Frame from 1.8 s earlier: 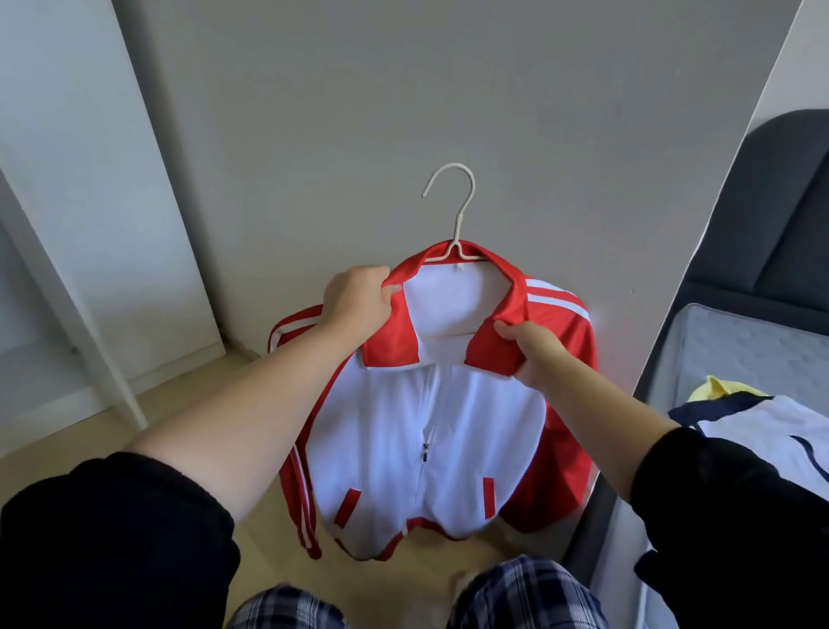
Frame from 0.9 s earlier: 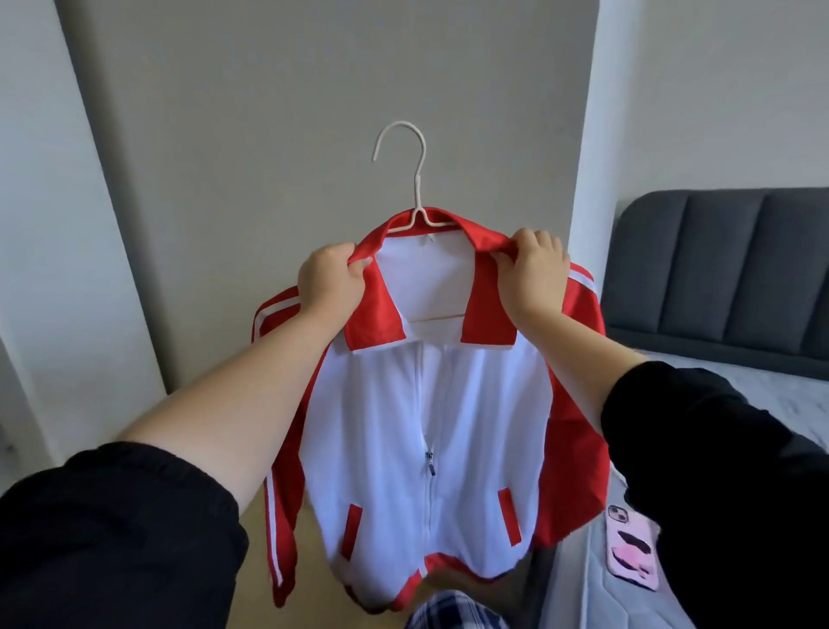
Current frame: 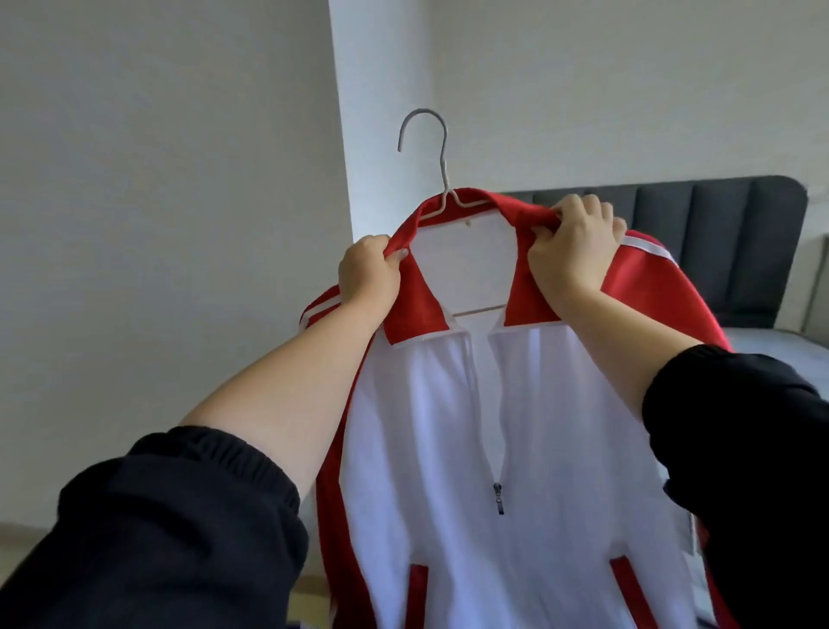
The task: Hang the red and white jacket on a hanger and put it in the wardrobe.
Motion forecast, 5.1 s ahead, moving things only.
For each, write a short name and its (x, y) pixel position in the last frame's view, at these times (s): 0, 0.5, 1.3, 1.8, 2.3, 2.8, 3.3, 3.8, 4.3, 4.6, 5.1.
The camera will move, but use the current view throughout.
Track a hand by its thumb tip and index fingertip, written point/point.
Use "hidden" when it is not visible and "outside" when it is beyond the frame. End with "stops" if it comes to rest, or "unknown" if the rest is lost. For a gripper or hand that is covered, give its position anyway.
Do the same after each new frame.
red and white jacket: (499, 434) (493, 521) (502, 568) (499, 566) (494, 562) stops
white wire hanger: (448, 192) (468, 368) (454, 423) stops
left hand: (400, 245)/(390, 261) (434, 393)/(427, 399) (471, 571)/(472, 538) (509, 586)/(486, 597) (489, 579)/(488, 588) (495, 539)/(478, 553) (491, 500)/(484, 516) (493, 520)/(476, 503) (480, 527)/(470, 533) (472, 544)/(459, 547) (475, 501)/(461, 507)
right hand: (550, 222)/(555, 215) (534, 386)/(533, 386) (494, 571)/(514, 582) (501, 565)/(509, 571) (499, 555)/(499, 553) (493, 492)/(494, 500) (488, 495)/(493, 510) (498, 490)/(495, 500) (498, 490)/(494, 496) (486, 465)/(482, 470) (487, 466)/(480, 468)

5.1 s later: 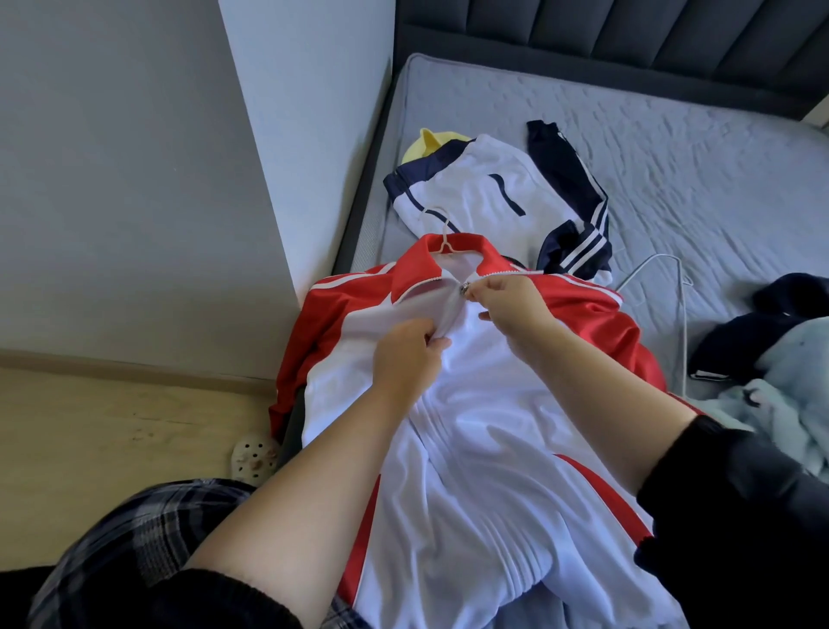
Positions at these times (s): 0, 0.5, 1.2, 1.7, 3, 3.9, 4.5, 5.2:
red and white jacket: (469, 415) (459, 413) (458, 405) (467, 408) hidden hidden outside hidden
white wire hanger: (446, 241) (446, 241) (446, 241) (426, 232) hidden hidden hidden hidden
left hand: (442, 336)/(423, 349) (409, 365)/(400, 376) (410, 361)/(399, 373) (392, 310)/(400, 304) unknown
right hand: (469, 292)/(461, 297) (457, 254)/(452, 278) (493, 274)/(503, 274) (502, 238)/(519, 268) unknown

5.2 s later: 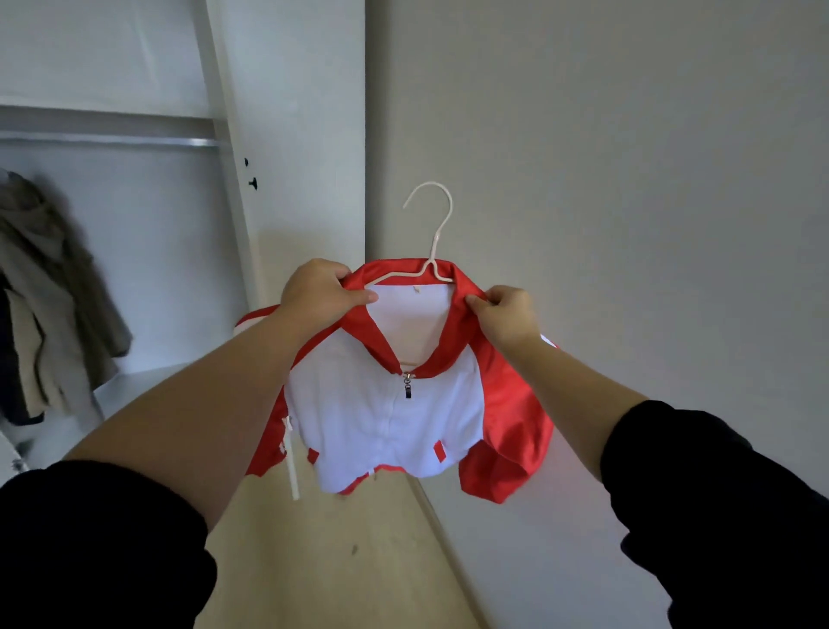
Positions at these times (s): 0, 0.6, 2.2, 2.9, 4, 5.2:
red and white jacket: (402, 409) (197, 461) (73, 258) (51, 227) (13, 248) hidden
white wire hanger: (431, 261) (186, 249) (49, 162) (27, 144) (16, 144) hidden
left hand: (376, 294)/(354, 302) (92, 312)/(102, 310) (40, 204)/(45, 211) (34, 191)/(36, 189) (40, 209)/(52, 201) (325, 334)/(351, 293)
right hand: (470, 300)/(485, 316) (240, 270)/(268, 291) (78, 186)/(64, 178) (59, 175)/(52, 174) (84, 211)/(88, 212) (360, 349)/(388, 313)

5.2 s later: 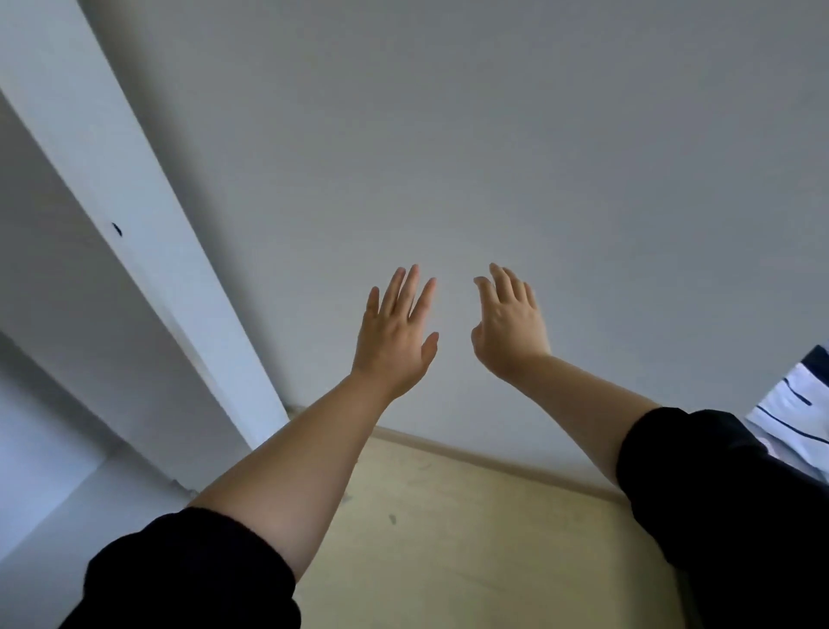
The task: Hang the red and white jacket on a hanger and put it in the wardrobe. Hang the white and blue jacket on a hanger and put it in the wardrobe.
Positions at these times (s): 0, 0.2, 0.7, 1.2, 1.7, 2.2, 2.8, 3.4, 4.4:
white and navy jacket: (797, 415) (797, 415) (797, 415) (797, 415) (797, 415) (797, 415) (797, 415) (811, 426) (817, 493)
left hand: (432, 331)/(425, 280) (502, 314)/(499, 266) (616, 277)/(614, 239) (712, 300)/(703, 261) (698, 338)/(689, 307) (707, 415)/(701, 386) (800, 500)/(795, 469) (795, 532)/(780, 503) outside/(824, 541)
right hand: (484, 318)/(481, 275) (562, 312)/(562, 270) (673, 276)/(678, 234) (763, 294)/(746, 260) (734, 342)/(724, 311) (738, 411)/(735, 380) outside outside outside

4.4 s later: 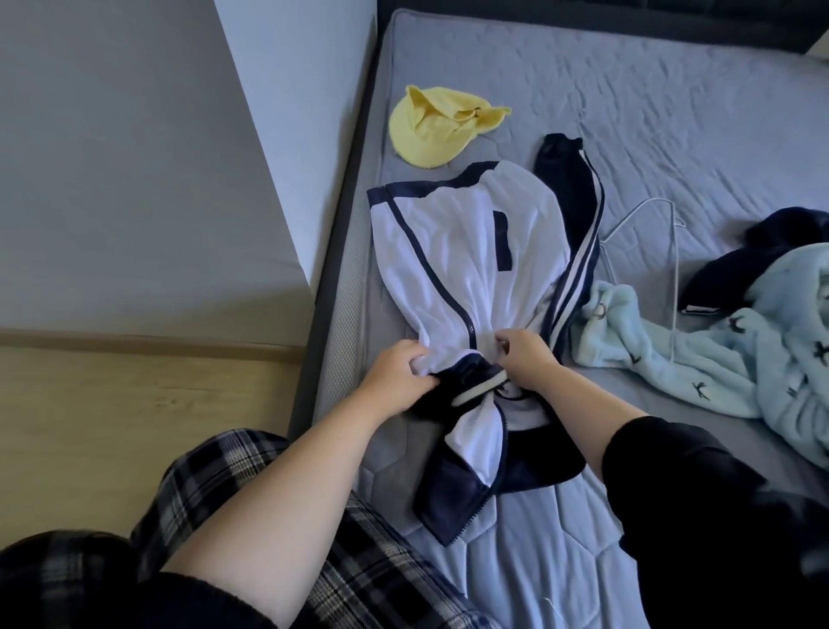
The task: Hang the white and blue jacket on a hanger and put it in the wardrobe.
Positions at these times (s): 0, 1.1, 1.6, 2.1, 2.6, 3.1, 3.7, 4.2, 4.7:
white and navy jacket: (479, 292) (468, 301) (469, 325) (451, 310) (454, 306) (440, 164) (416, 21) (444, 254) (438, 374)
left hand: (434, 377)/(435, 363) (418, 397)/(418, 375) (418, 368)/(438, 358) (373, 349)/(369, 297) (407, 287)/(417, 280) outside unknown
right hand: (504, 354)/(498, 360) (522, 365)/(587, 348) (449, 276)/(432, 236) (455, 379)/(442, 327) (474, 283)/(469, 285) outside unknown

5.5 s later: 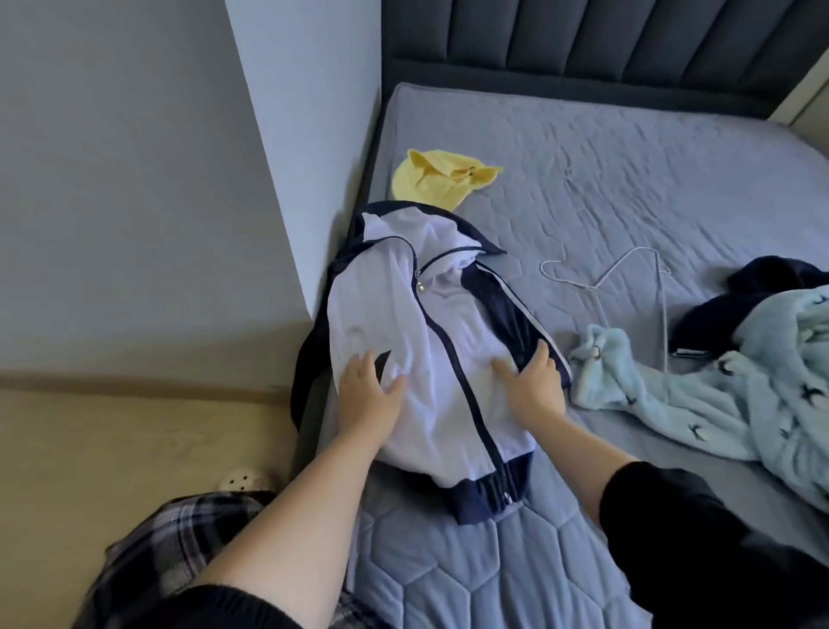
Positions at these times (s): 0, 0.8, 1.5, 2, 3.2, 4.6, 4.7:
white and navy jacket: (427, 350) (432, 359) (437, 373) (414, 372) (424, 366) (442, 386) (449, 393)
left hand: (399, 372)/(375, 351) (363, 363)/(365, 363) (369, 402)/(375, 405) (472, 489)/(467, 418) (453, 539)/(450, 453) (277, 425)/(279, 410) (273, 439)/(283, 405)
right hand: (500, 358)/(542, 348) (497, 396)/(503, 398) (506, 382)/(511, 390) (477, 369)/(464, 378) (564, 478)/(552, 440) (614, 394)/(601, 360) (637, 389)/(620, 356)

